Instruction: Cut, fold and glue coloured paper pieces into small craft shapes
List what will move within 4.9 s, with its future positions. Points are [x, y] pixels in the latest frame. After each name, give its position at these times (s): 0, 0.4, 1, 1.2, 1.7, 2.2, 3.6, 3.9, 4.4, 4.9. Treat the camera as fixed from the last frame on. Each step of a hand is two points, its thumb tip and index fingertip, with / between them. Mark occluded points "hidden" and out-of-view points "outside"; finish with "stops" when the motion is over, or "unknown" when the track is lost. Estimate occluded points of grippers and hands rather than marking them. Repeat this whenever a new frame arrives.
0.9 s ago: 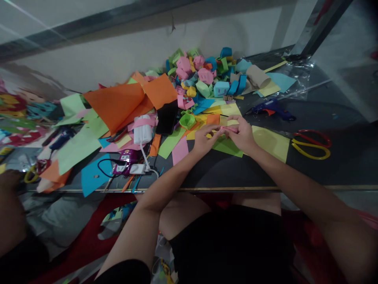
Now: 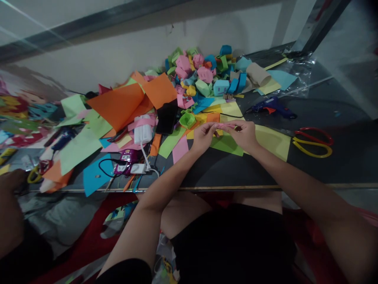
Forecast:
pink folded paper strip: [221, 126] [221, 127] [220, 129] [219, 130] [223, 136] [221, 138] [218, 131] [218, 132] [221, 127] [220, 128]
left hand: [219, 123]/[220, 127] [221, 126]/[220, 128] [222, 131]/[222, 128] [221, 131]/[220, 130] [222, 133]/[221, 132] [224, 138]/[222, 135] [223, 130]/[222, 132] [220, 126]/[219, 133] [222, 127]/[222, 127] [221, 127]/[220, 128]
right hand: [220, 125]/[222, 127] [220, 127]/[222, 128] [219, 129]/[222, 131] [221, 131]/[219, 132] [221, 135]/[220, 134] [219, 136]/[222, 136] [220, 131]/[218, 129] [221, 131]/[218, 129] [220, 128]/[221, 127] [219, 127]/[221, 129]

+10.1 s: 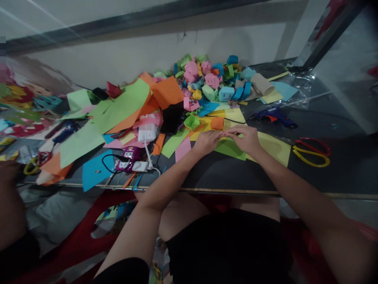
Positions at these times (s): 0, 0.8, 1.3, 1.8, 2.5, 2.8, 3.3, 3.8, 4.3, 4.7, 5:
pink folded paper strip: [225, 134] [215, 124] [228, 139] [238, 140] stops
orange paper cup: [217, 123] [217, 123] [217, 123] [216, 123] [218, 128] [223, 126] [224, 128] [223, 127] [213, 122] [226, 126] [222, 131]
left hand: [222, 135]/[222, 135] [217, 126]/[215, 124] [225, 142]/[226, 132] [214, 130]/[218, 120] [214, 134]/[217, 124] [221, 134]/[222, 122] [221, 136]/[221, 125] [219, 133]/[217, 123] [208, 119]/[222, 119] [216, 124]/[222, 116] [215, 136]/[215, 134]
right hand: [224, 133]/[223, 134] [231, 129]/[229, 116] [236, 126]/[230, 120] [235, 127]/[229, 121] [228, 134]/[226, 123] [223, 139]/[230, 112] [223, 140]/[228, 115] [224, 140]/[228, 116] [228, 134]/[231, 111] [226, 136]/[224, 133] [228, 137]/[224, 134]

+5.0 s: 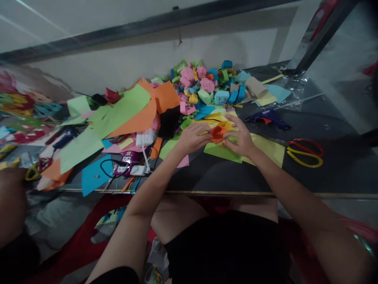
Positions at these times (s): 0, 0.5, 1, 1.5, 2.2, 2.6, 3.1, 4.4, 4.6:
orange paper cup: [217, 134] [213, 141] [214, 142] [216, 143] [217, 143] [217, 143] [214, 143] [215, 128] [216, 129]
blue hot glue gun: [269, 116] [269, 116] [269, 116] [269, 116] [269, 116] [269, 116] [269, 116] [246, 109] [241, 112]
left hand: [210, 139]/[211, 138] [212, 149]/[211, 148] [213, 150]/[212, 151] [212, 149]/[213, 150] [216, 150]/[214, 148] [216, 150]/[213, 150] [217, 153]/[209, 130] [218, 136]/[210, 120] [220, 137]/[212, 121]
right hand: [223, 140]/[220, 137] [215, 146]/[218, 148] [216, 148]/[218, 149] [213, 150]/[219, 148] [217, 149]/[220, 150] [219, 148]/[221, 150] [241, 122]/[236, 119] [244, 118]/[248, 109] [242, 121]/[244, 109]

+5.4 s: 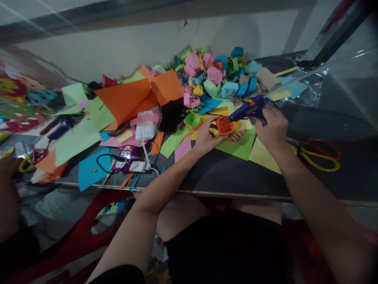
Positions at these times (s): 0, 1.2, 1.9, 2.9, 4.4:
pink folded paper strip: [237, 136] [237, 136] [237, 136] [237, 136] [234, 145]
orange paper cup: [226, 125] [226, 126] [227, 125] [226, 125] [218, 138]
blue hot glue gun: [252, 107] [252, 108] [255, 106] [254, 107] [276, 114]
left hand: [227, 136]/[220, 117] [227, 136]/[221, 118] [228, 135]/[220, 117] [228, 136]/[221, 116] [218, 147]/[220, 128]
right hand: [255, 117]/[253, 104] [257, 118]/[253, 105] [255, 117]/[255, 105] [257, 119]/[254, 105] [234, 137]/[234, 138]

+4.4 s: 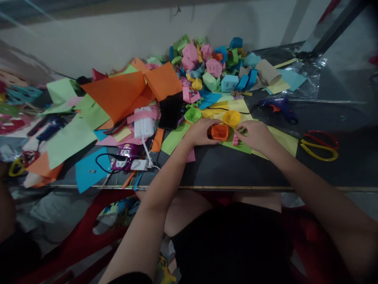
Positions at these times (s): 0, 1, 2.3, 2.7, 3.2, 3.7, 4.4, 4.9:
pink folded paper strip: [236, 140] [225, 144] [222, 124] [208, 115] [219, 120] [217, 122] [219, 130] [217, 129]
left hand: [220, 142]/[221, 123] [218, 143]/[222, 124] [224, 125]/[221, 124] [214, 114]/[214, 114] [218, 121]/[220, 122] [218, 122]/[218, 121] [220, 142]/[221, 120] [220, 143]/[221, 120]
right hand: [235, 131]/[236, 133] [235, 144]/[232, 146] [217, 122]/[220, 124] [254, 100]/[256, 92] [220, 127]/[218, 122] [218, 127]/[217, 123] [220, 131]/[220, 132] [221, 133]/[222, 136]

